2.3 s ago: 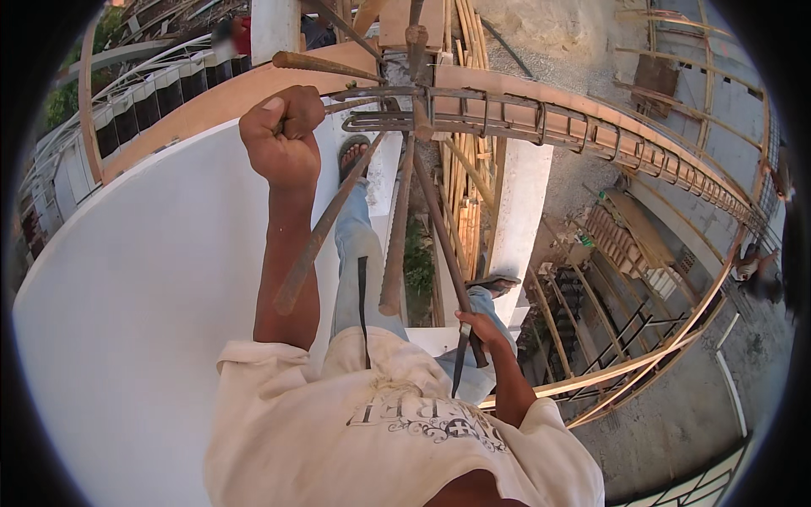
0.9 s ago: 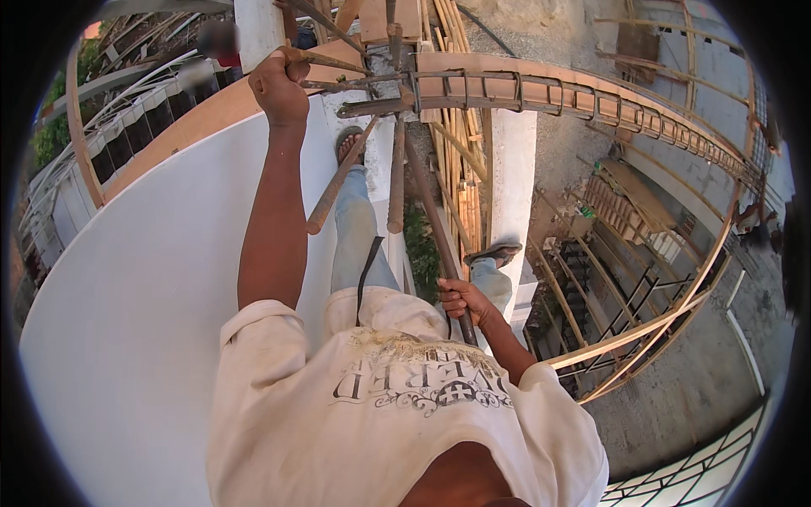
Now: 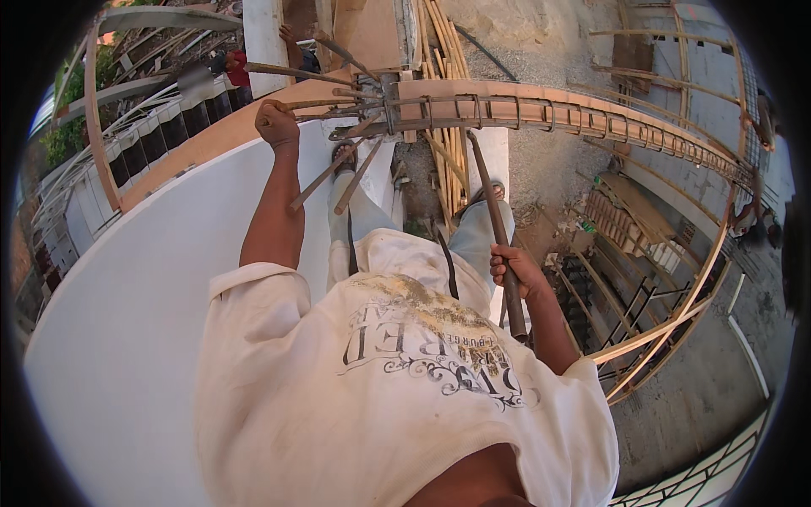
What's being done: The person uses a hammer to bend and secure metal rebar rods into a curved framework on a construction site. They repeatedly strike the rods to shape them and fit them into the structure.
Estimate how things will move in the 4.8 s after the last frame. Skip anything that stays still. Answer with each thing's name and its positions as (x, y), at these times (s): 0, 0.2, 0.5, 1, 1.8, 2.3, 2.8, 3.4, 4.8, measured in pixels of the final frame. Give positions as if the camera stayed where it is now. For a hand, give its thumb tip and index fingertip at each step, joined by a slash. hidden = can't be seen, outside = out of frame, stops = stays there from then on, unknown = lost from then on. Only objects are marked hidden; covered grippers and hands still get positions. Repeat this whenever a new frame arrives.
long rusty metal rebar-bending bar: (498, 228) (501, 215) (481, 201) (515, 162) (454, 148) (444, 186) (423, 198) (455, 230) (472, 196)
left hand: (269, 105)/(283, 109) (272, 106)/(286, 111) (282, 109)/(295, 122) (301, 114)/(309, 128) (266, 91)/(279, 103) (253, 100)/(257, 121) (293, 122)/(290, 136) (337, 142)/(332, 155) (319, 102)/(302, 103)
right hand: (493, 246)/(494, 253) (496, 217)/(494, 224) (479, 205)/(475, 207) (525, 149)/(529, 153) (461, 131)/(463, 135) (446, 167)/(446, 178) (429, 176)/(427, 182) (448, 217)/(444, 226) (468, 222)/(474, 223)

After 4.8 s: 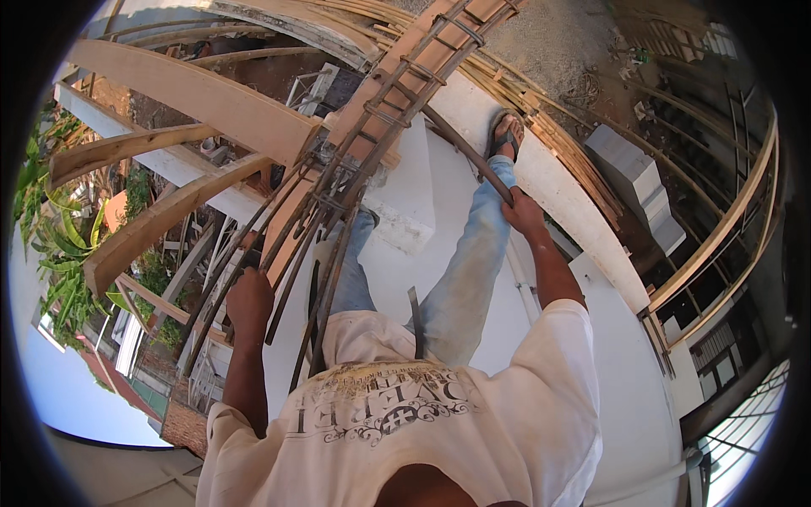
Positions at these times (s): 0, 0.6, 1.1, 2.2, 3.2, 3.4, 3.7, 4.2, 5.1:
long rusty metal rebar-bending bar: (488, 174) (491, 228) (484, 178) (637, 167) (632, 180) (629, 179) (625, 178) (602, 176) (582, 168)
left hand: (262, 274)/(255, 284) (277, 270)/(269, 276) (271, 267)/(273, 272) (259, 272)/(252, 279) (329, 322)/(309, 321) (330, 320)/(329, 321) (326, 321)/(329, 321) (338, 323)/(340, 324) (349, 324)/(347, 323)
right hand: (502, 206)/(512, 199) (499, 273)/(517, 296) (518, 263)/(541, 270) (699, 247)/(703, 239) (707, 268)/(713, 266) (712, 269)/(720, 259) (702, 269)/(707, 253) (687, 256)/(701, 254) (635, 202)/(652, 199)

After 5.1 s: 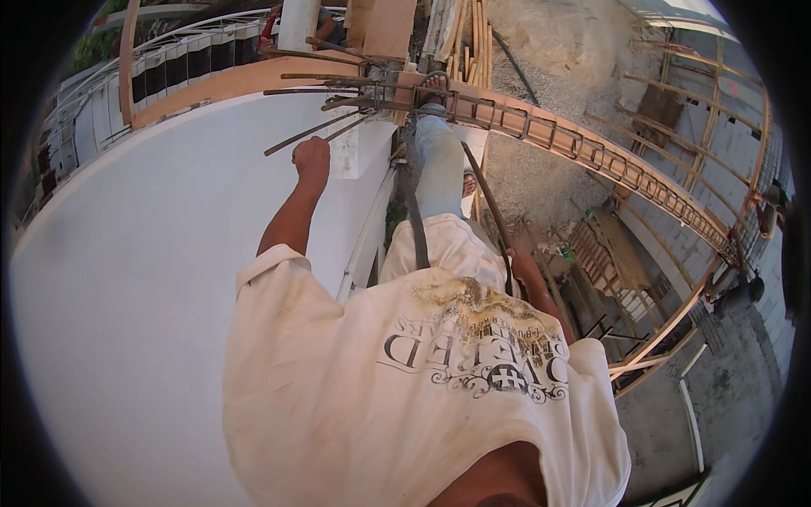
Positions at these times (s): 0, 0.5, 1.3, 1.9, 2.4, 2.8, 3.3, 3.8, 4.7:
long rusty metal rebar-bending bar: (495, 215) (492, 218) (494, 213) (494, 205) (495, 206) (512, 220) hidden hidden (515, 226)
left hand: (314, 154)/(313, 152) (315, 154)/(314, 152) (320, 147)/(322, 148) (325, 147)/(326, 145) (338, 115)/(336, 115) (309, 97)/(325, 76) (313, 83)/(325, 65) (309, 78)/(334, 66) (310, 79)/(332, 71)
right hand: (506, 249)/(512, 261) (492, 226)/(489, 236) (490, 227)/(499, 233) (496, 228)/(499, 229) (495, 222)/(504, 226) (509, 239)/(520, 246) (522, 237)/(530, 242) (523, 235)/(532, 242) (510, 239)/(519, 248)

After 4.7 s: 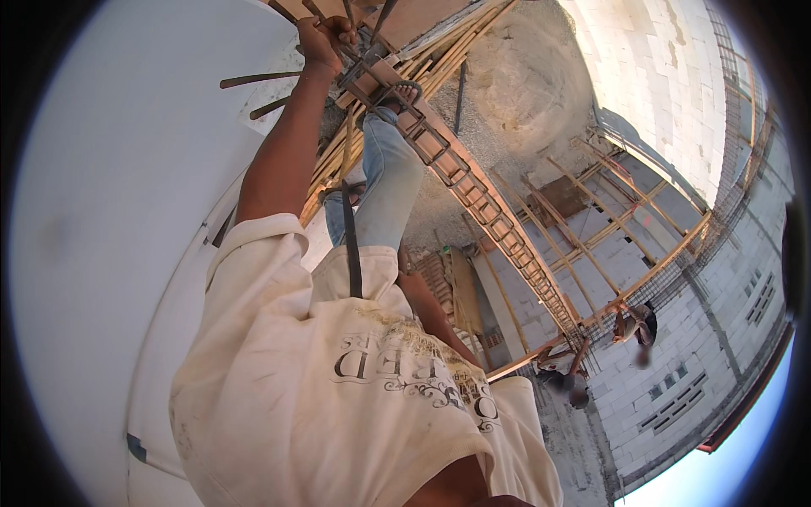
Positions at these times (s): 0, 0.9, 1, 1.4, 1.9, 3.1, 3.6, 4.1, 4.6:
long rusty metal rebar-bending bar: (402, 260) (388, 264) (387, 262) (393, 261) (397, 264) (378, 250) (381, 250) (378, 249) (388, 268)
left hand: (318, 18)/(346, 26) (300, 20)/(329, 25) (298, 20)/(327, 24) (302, 14)/(327, 17) (311, 0)/(333, 7) (284, 2)/(304, 6) (281, 7)/(301, 10) (278, 8)/(295, 11) (269, 40)/(298, 38)
right hand: (394, 271)/(396, 280) (380, 266)/(385, 277) (379, 266)/(383, 276) (383, 267)/(387, 272) (387, 269)/(390, 273) (365, 267)/(365, 271) (366, 269)/(366, 273) (366, 267)/(365, 271) (382, 278)/(387, 283)

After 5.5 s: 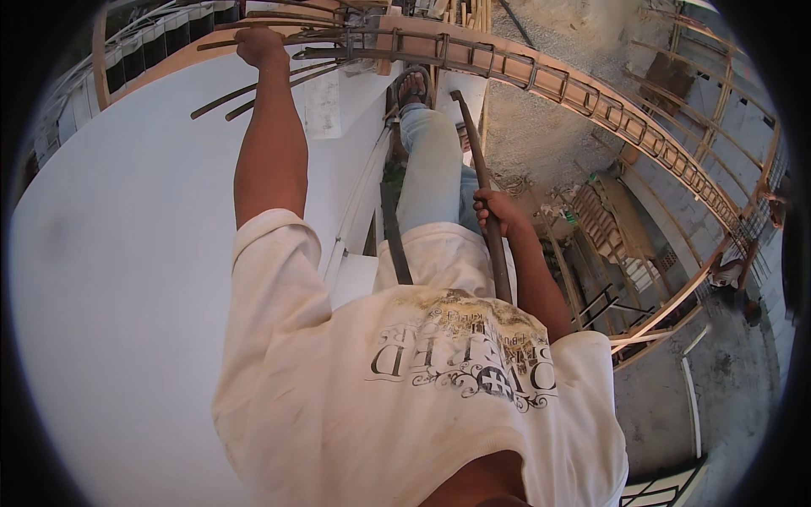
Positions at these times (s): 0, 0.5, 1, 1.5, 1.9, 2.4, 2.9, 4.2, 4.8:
long rusty metal rebar-bending bar: (484, 188) (479, 181) (394, 170) (401, 165) (380, 145) (385, 139) (392, 128) (394, 165) (404, 159)
left hand: (246, 25)/(257, 28) (231, 31)/(244, 28) (244, 22)/(267, 17) (228, 22)/(243, 21) (228, 20)/(241, 32) (230, 19)/(242, 29) (231, 33)/(238, 41) (265, 42)/(263, 62) (253, 39)/(254, 64)
right hand: (475, 193)/(477, 200) (469, 204)/(475, 207) (388, 205)/(392, 202) (401, 202)/(404, 198) (383, 187)/(386, 181) (390, 186)/(394, 182) (403, 177)/(407, 171) (393, 246)/(396, 256) (412, 253)/(420, 260)

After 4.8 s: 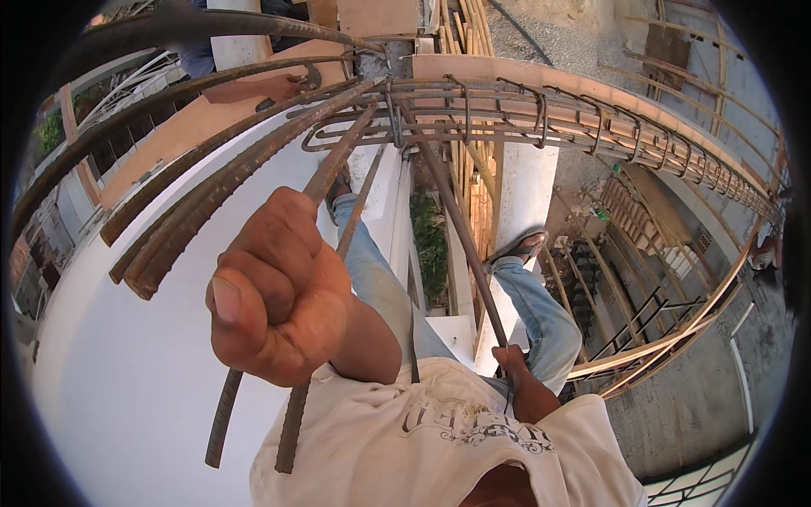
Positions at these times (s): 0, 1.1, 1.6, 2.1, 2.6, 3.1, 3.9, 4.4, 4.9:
long rusty metal rebar-bending bar: (465, 241) (458, 248) (452, 233) (467, 236) (487, 228) (487, 230) (504, 282) (477, 267) (459, 251)
left hand: (233, 300)/(266, 320) (127, 334)/(156, 144) (130, 368)/(179, 180) (226, 426)/(142, 284) (237, 312)/(305, 268) (251, 260)/(295, 269) (137, 279)/(182, 175) (135, 255)/(197, 142) (117, 223)/(124, 131)
right hand: (494, 353)/(502, 356) (486, 344)/(493, 353) (474, 317)/(478, 321) (472, 320)/(472, 327) (502, 309)/(511, 313) (504, 306)/(511, 305) (514, 374)/(519, 377) (492, 344)/(496, 337) (472, 299)/(475, 296)

